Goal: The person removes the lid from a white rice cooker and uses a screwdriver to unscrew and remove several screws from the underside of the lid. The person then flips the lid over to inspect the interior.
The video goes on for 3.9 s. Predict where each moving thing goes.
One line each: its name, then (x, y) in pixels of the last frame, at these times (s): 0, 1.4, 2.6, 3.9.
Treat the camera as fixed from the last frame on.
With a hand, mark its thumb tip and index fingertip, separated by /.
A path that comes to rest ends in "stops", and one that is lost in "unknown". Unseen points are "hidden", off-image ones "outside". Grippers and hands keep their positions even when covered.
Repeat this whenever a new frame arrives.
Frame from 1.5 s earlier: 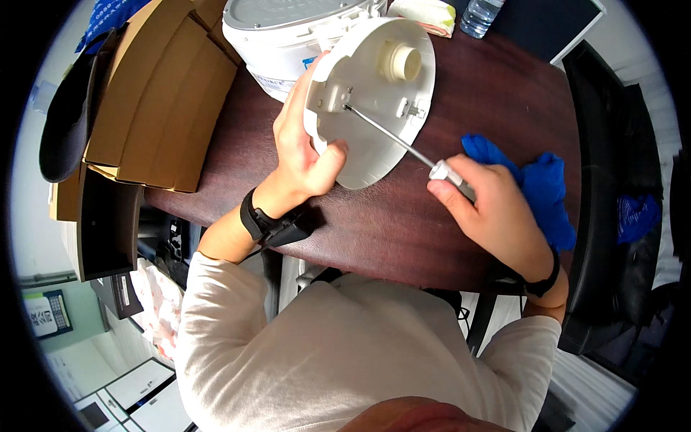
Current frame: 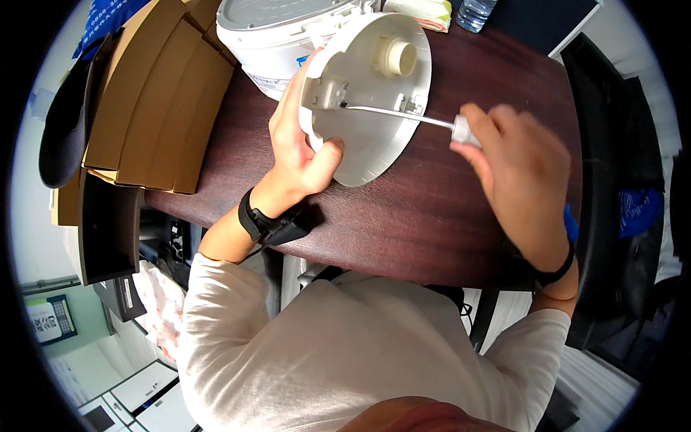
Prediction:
white rice cooker lid: (366, 99) (369, 97) (367, 80) (364, 96)
screwdriver with grey and white handle: (456, 127) (438, 171) (362, 105) (445, 82)
small metal screw: (343, 106) (344, 103) hidden (417, 72)
right hand: (459, 145)/(472, 123) (442, 171)/(440, 203) (341, 108)/(356, 103) (414, 76)/(420, 67)

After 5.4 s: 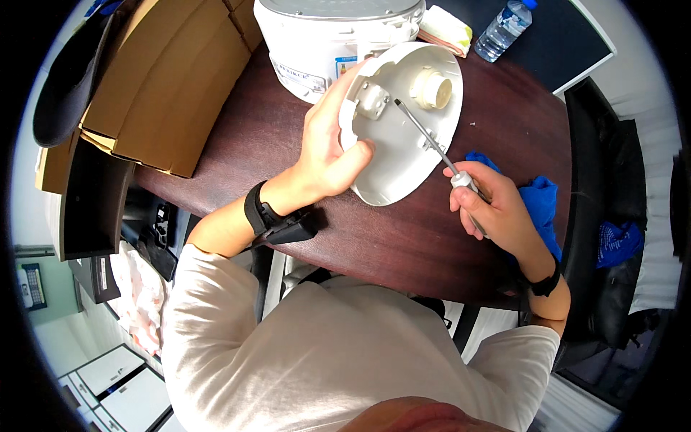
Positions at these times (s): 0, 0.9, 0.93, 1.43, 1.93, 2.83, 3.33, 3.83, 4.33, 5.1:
screwdriver with grey and white handle: (457, 174) (472, 142) (478, 141) (440, 126) (405, 109) (398, 103) (404, 103) (402, 104) (392, 110) (390, 107)
right hand: (457, 191)/(445, 176) (475, 165)/(468, 140) (485, 156)/(474, 133) (410, 128)/(420, 119) (385, 108)/(397, 98) (381, 106)/(397, 96) stops

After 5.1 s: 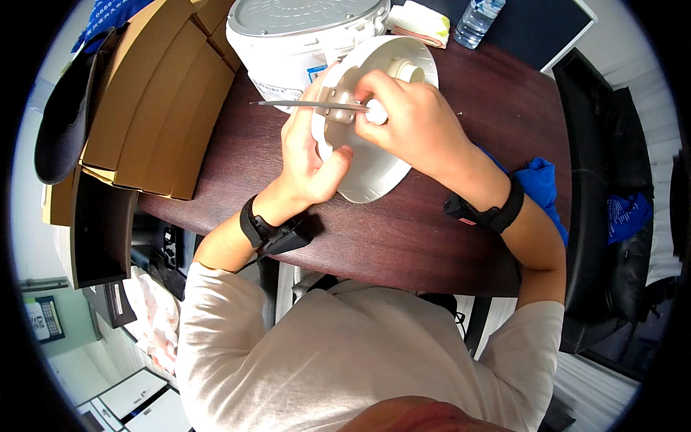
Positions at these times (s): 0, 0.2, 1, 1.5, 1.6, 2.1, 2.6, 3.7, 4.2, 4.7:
white rice cooker lid: (373, 121) (373, 120) (377, 117) (380, 115) (391, 111) (445, 146) (418, 156) (452, 150) (415, 126) (376, 129)
screwdriver with grey and white handle: (366, 109) (365, 107) (495, 119) (499, 140) (495, 144) (503, 150) (491, 137) (517, 233) (540, 156) (470, 203)
left hand: (340, 151)/(332, 73) (341, 151)/(333, 74) (338, 148)/(333, 77) (341, 158)/(333, 81) (352, 179)/(338, 91) (406, 242)/(451, 201) (395, 249)/(446, 189) (388, 183)/(418, 185) (371, 168)/(366, 104) (336, 116)/(333, 74)
right hand: (357, 114)/(367, 96) (355, 113)/(369, 98) (483, 120)/(493, 133) (497, 129)/(488, 145) (498, 122)/(479, 143) (507, 98)/(476, 127) (485, 124)/(464, 131) (485, 248)/(483, 216) (523, 153)/(507, 148) (472, 209)/(464, 184)

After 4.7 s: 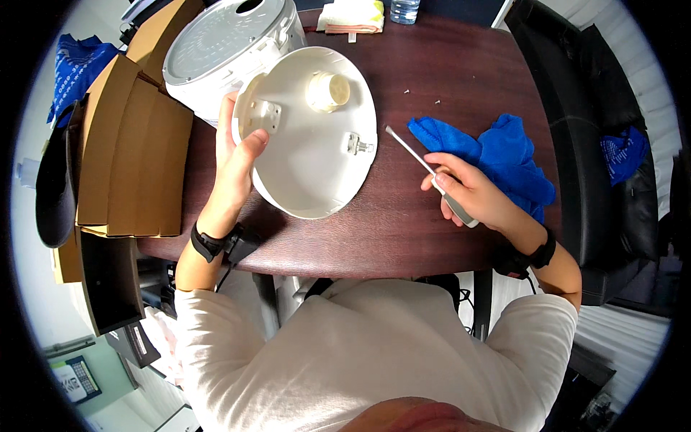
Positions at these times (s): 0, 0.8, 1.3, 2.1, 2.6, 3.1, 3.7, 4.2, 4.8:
screwdriver with grey and white handle: (436, 178) (430, 195) (428, 192) (424, 190) (422, 191) (428, 164) (433, 157) (440, 152) (426, 172)
left hand: (263, 132)/(259, 94) (259, 148)/(264, 110) (260, 168)/(258, 96) (256, 170)/(255, 90) (256, 175)/(256, 91) (256, 173)/(263, 92) (258, 171)/(262, 89) (258, 166)/(258, 89) (254, 168)/(253, 87)
right hand: (437, 184)/(427, 161) (438, 208)/(431, 190) (440, 201)/(425, 188) (436, 199)/(420, 188) (431, 201)/(417, 191) (436, 179)/(430, 155) (438, 170)/(440, 152) (445, 164)/(444, 149) (428, 178)/(433, 179)

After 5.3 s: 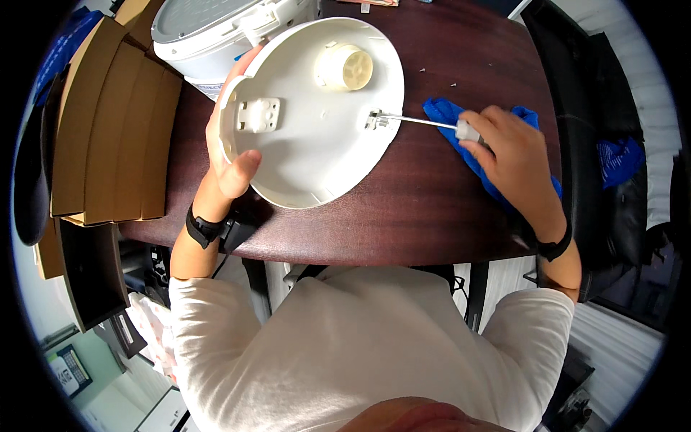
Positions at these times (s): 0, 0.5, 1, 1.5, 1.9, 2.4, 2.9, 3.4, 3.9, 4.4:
white rice cooker lid: (313, 112) (312, 111) (308, 111) (306, 107) (306, 107) (290, 95) (291, 89) stops
screwdriver with grey and white handle: (458, 129) (434, 165) (428, 168) (421, 162) (419, 163) (405, 137) (383, 151) (399, 130) (419, 115) (405, 132)
left hand: (259, 150)/(256, 58) (253, 150)/(254, 52) (249, 166)/(229, 84) (254, 168)/(227, 72) (258, 170)/(230, 75) (250, 151)/(222, 58) (238, 143)/(225, 75) (245, 146)/(235, 46) (236, 144)/(215, 81) (235, 146)/(208, 88)
right hand: (468, 139)/(469, 123) (439, 169)/(428, 179) (435, 172)/(423, 185) (429, 162)/(412, 177) (426, 163)/(409, 180) (409, 142)/(404, 157) (389, 149)/(378, 177) (398, 137)/(406, 149) (421, 126)/(419, 127) (410, 131)/(405, 154)

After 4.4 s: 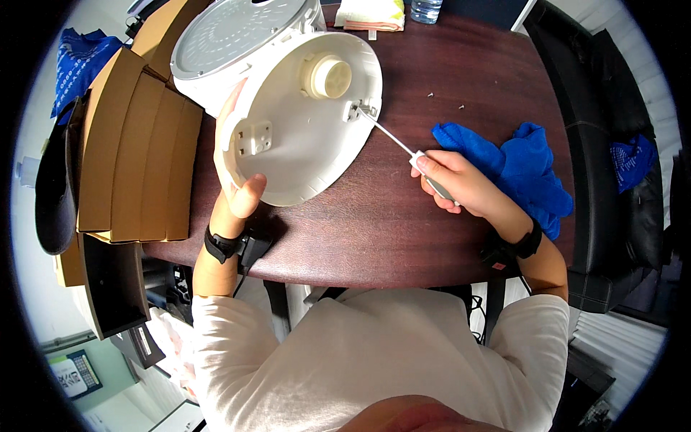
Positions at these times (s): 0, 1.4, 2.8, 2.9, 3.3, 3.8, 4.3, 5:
screwdriver with grey and white handle: (416, 158) (416, 157) (416, 154) (417, 154) (421, 142) (423, 150) (411, 163) (409, 166)
left hand: (255, 176)/(228, 120) (258, 176)/(243, 116) (254, 174)/(244, 123) (254, 174)/(243, 123) (262, 174)/(246, 111) (260, 173)/(239, 115) (263, 173)/(236, 115) (261, 178)/(244, 120)
right hand: (420, 157)/(417, 179) (420, 158)/(413, 175) (417, 158)/(426, 179) (417, 159)/(426, 179) (422, 154)/(432, 145) (424, 159)/(431, 168) (416, 163)/(408, 179) (416, 161)/(403, 184)

